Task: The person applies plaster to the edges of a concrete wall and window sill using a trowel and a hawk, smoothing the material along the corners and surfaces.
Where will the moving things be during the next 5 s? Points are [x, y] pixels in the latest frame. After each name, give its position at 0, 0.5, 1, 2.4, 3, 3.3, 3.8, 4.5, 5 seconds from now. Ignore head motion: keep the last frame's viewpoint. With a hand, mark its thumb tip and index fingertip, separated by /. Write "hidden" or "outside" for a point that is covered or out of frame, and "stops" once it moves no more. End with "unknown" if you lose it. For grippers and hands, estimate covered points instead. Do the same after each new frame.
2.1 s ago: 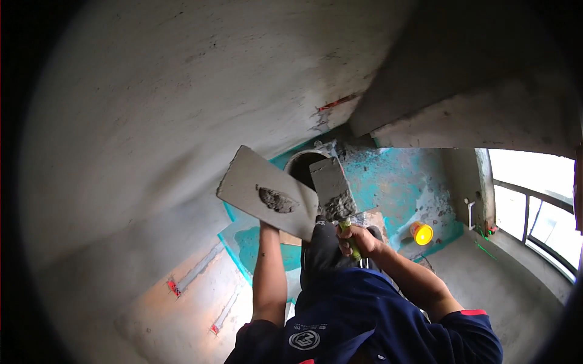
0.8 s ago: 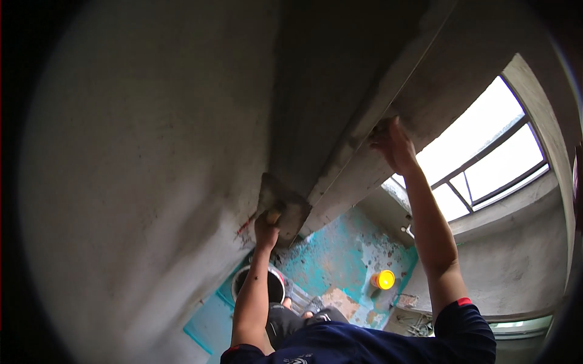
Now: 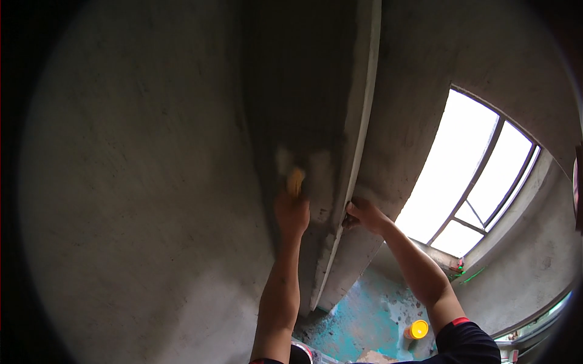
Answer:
rectangular plastering trowel with wooden handle: [302, 185] [304, 54] [286, 119] [273, 105] [286, 253] [283, 150] [289, 266] [270, 326] outside
long metal straightedge: [353, 155] [346, 133] [337, 155] [353, 139] [359, 182] [349, 194] [340, 219] [334, 238] [376, 239]
left hand: [301, 194]/[293, 185] [301, 54]/[295, 56] [291, 123]/[273, 106] [269, 103]/[262, 97] [287, 253]/[282, 248] [282, 183]/[281, 172] [286, 275]/[279, 265] [274, 335]/[269, 332] outside
right hand: [349, 203]/[343, 208] [343, 205]/[337, 206] [340, 206]/[338, 206] [342, 211]/[341, 210] [348, 218]/[342, 215] [349, 217]/[351, 207] [341, 221]/[343, 213] [329, 245]/[338, 214] [336, 285]/[344, 268]

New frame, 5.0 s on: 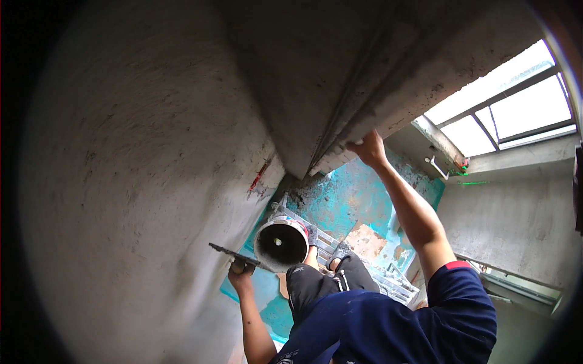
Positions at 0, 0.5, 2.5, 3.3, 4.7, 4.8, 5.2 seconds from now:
rectangular plastering trowel with wooden handle: [240, 258] [257, 272] [310, 232] hidden [324, 192] [317, 184] [294, 168]
long metal straightedge: [401, 100] [446, 192] [452, 201] [417, 114] [361, 129] [361, 140] [361, 140]
left hand: [250, 262]/[244, 258] [263, 279]/[255, 276] [311, 235]/[306, 235] [305, 228]/[299, 227] [333, 191]/[328, 195] [327, 184]/[321, 187] [298, 177]/[292, 175]
right hand: [349, 146]/[361, 126] [396, 206]/[397, 199] [449, 205]/[455, 200] [427, 135]/[429, 125] [376, 62]/[374, 56] [391, 70]/[388, 64] [392, 117]/[397, 98]

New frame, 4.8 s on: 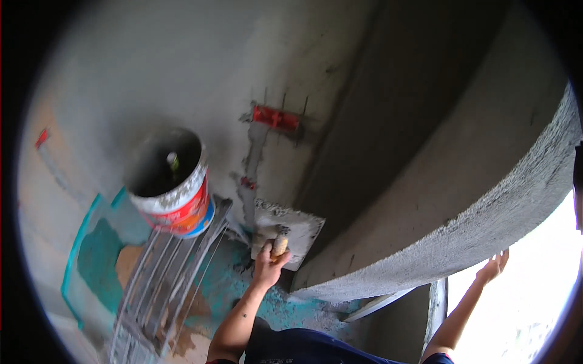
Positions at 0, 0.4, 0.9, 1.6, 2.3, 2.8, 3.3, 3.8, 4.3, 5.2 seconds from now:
rectangular plastering trowel with wooden handle: [285, 235] [308, 161] [345, 130] [363, 69] [309, 153] [372, 14] [334, 53] outside [333, 105] [270, 220]
left hand: [290, 254]/[282, 246] [295, 170]/[295, 164] [330, 127]/[332, 126] [347, 60]/[350, 60] [300, 151]/[304, 146] [369, 3]/[369, 5] [333, 42]/[335, 42] outside [331, 105]/[331, 106] [267, 229]/[268, 221]
right hand: [504, 253]/[505, 247] [501, 243]/[521, 231] [484, 240]/[510, 229] [482, 241]/[507, 232] [481, 240]/[506, 230] [477, 234]/[500, 224] [473, 233]/[497, 226] [476, 236]/[496, 226] [488, 237]/[508, 226] unknown

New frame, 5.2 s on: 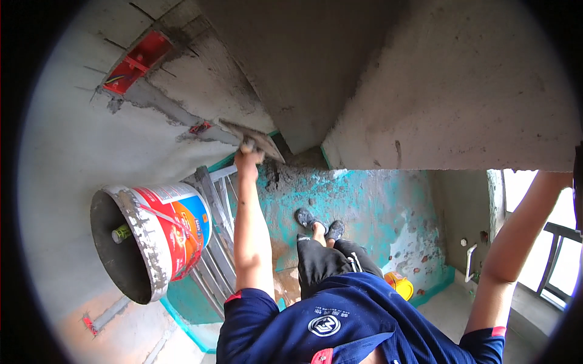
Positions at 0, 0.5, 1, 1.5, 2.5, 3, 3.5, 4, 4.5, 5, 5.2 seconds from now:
rectangular plastering trowel with wooden handle: [252, 141] [267, 273] [240, 303] [242, 305] hidden hidden hidden hidden hidden hidden hidden
long metal straightedge: [438, 157] [438, 157] [438, 157] [438, 157] [438, 157] [438, 157] [438, 157] [465, 77] [532, 222] [503, 242] [493, 244]
left hand: [259, 152]/[253, 142] [267, 278]/[257, 275] [237, 306]/[231, 301] [216, 292]/[216, 291] [280, 269]/[274, 263] [256, 275]/[249, 271] [471, 87]/[460, 54] [471, 10]/outside unknown

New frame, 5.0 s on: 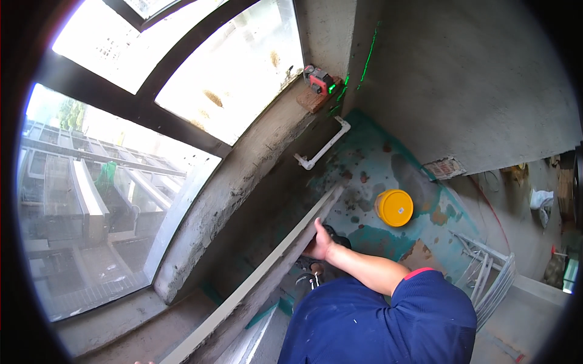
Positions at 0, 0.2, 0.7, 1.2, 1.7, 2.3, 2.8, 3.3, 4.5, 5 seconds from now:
long metal straightedge: [260, 278] [273, 261] [282, 215] [261, 224] [226, 241] [226, 231] [280, 169] [286, 165] [227, 241] [223, 244]
left hand: outside outside/[158, 350] [199, 321]/[204, 309] [217, 264]/[219, 263] [215, 257]/[216, 251] [211, 261]/[209, 253] [210, 254]/[209, 247] [210, 253]/[208, 247] [216, 256]/[214, 262] [213, 255]/[210, 262]
right hand: [318, 215]/[294, 225] [341, 193]/[320, 200] [326, 148]/[314, 154] [313, 144]/[311, 144] unknown

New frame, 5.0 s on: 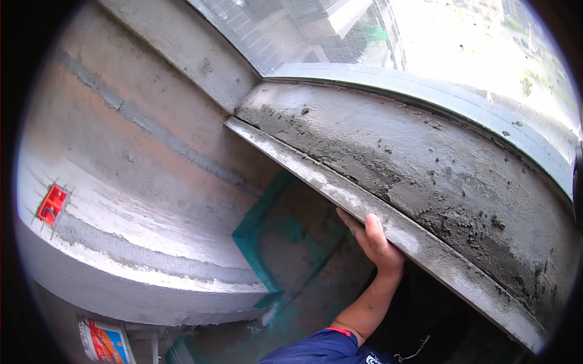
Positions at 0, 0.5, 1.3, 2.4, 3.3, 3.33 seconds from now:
long metal straightedge: [387, 221] [396, 216] [529, 330] [409, 193] [472, 282] [474, 285]
left hand: [370, 217]/[345, 202] [384, 215]/[355, 196] [350, 199]/[327, 186] [393, 202]/[355, 203] [365, 212]/[342, 201] [364, 216]/[342, 203]

